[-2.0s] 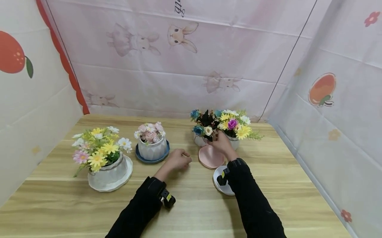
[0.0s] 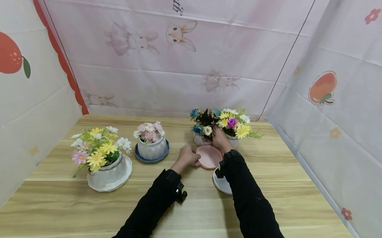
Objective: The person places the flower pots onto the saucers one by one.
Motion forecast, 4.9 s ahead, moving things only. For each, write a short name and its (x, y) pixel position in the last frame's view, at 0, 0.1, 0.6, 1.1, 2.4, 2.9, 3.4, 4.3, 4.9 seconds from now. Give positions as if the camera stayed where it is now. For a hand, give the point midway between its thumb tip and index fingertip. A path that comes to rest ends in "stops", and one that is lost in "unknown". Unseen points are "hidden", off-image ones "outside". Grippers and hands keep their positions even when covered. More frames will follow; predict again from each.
pink saucer: (209, 157) (209, 155) (205, 155) (191, 153) (188, 156) (188, 156) (187, 155) (188, 156) (189, 159)
pot of blue and cream roses: (204, 130) (204, 130) (204, 130) (204, 130) (203, 130) (203, 129) (203, 128) (198, 132) (191, 140)
left hand: (196, 156) (197, 156) (192, 155) (178, 153) (174, 158) stops
right hand: (207, 131) (209, 131) (210, 130) (207, 131) (203, 132) (202, 132) (200, 131) (196, 134) (191, 140)

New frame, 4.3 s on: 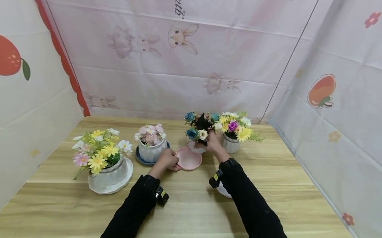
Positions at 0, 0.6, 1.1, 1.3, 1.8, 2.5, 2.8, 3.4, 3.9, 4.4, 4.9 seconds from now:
pot of blue and cream roses: (199, 134) (192, 142) (190, 146) (189, 146) (189, 146) (190, 141) (190, 139) (190, 135) stops
left hand: (175, 160) (176, 158) (175, 158) (174, 157) (175, 158) (177, 154) (179, 152) (179, 149) stops
right hand: (197, 136) (192, 142) (188, 149) (187, 149) (188, 147) (190, 141) (190, 138) (190, 135) (190, 134) (188, 135) (187, 138)

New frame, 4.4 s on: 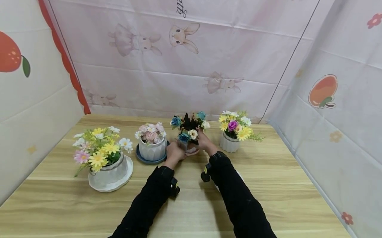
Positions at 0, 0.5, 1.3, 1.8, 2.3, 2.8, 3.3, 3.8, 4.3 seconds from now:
left hand: (180, 148) (180, 146) (179, 156) (178, 159) (178, 163) (186, 165) (199, 171) (206, 175) (211, 176)
right hand: (188, 134) (187, 137) (193, 147) (195, 147) (195, 158) (200, 159) (211, 160) (220, 159) (231, 154)

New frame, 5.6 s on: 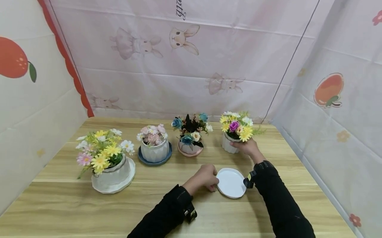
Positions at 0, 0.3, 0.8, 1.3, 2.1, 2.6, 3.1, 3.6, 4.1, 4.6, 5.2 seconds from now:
small white saucer: (231, 183) (231, 183) (228, 178) (225, 172) (219, 161) (220, 161) (220, 161) (219, 161) (220, 163) stops
pot of yellow and white flowers with a purple rose: (234, 132) (234, 133) (234, 132) (234, 133) (234, 133) (233, 132) (236, 129) (234, 133) (224, 143) (223, 148) (223, 148)
left hand: (214, 181) (214, 180) (212, 174) (209, 170) (204, 162) stops
right hand: (232, 137) (232, 137) (232, 137) (232, 137) (232, 137) (230, 135) (233, 133) (231, 136) (222, 145) (219, 150) (217, 150)

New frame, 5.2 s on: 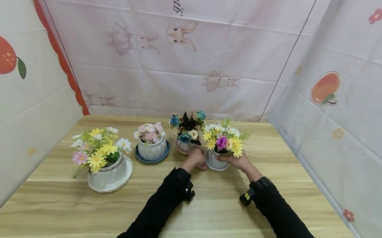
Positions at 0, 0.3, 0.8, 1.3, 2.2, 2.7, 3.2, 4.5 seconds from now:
left hand: (202, 162) (203, 161) (205, 161) (205, 156) (206, 156) (198, 158) (183, 159) unknown
right hand: (215, 148) (216, 148) (218, 146) (219, 145) (220, 145) (225, 153) (219, 164) unknown

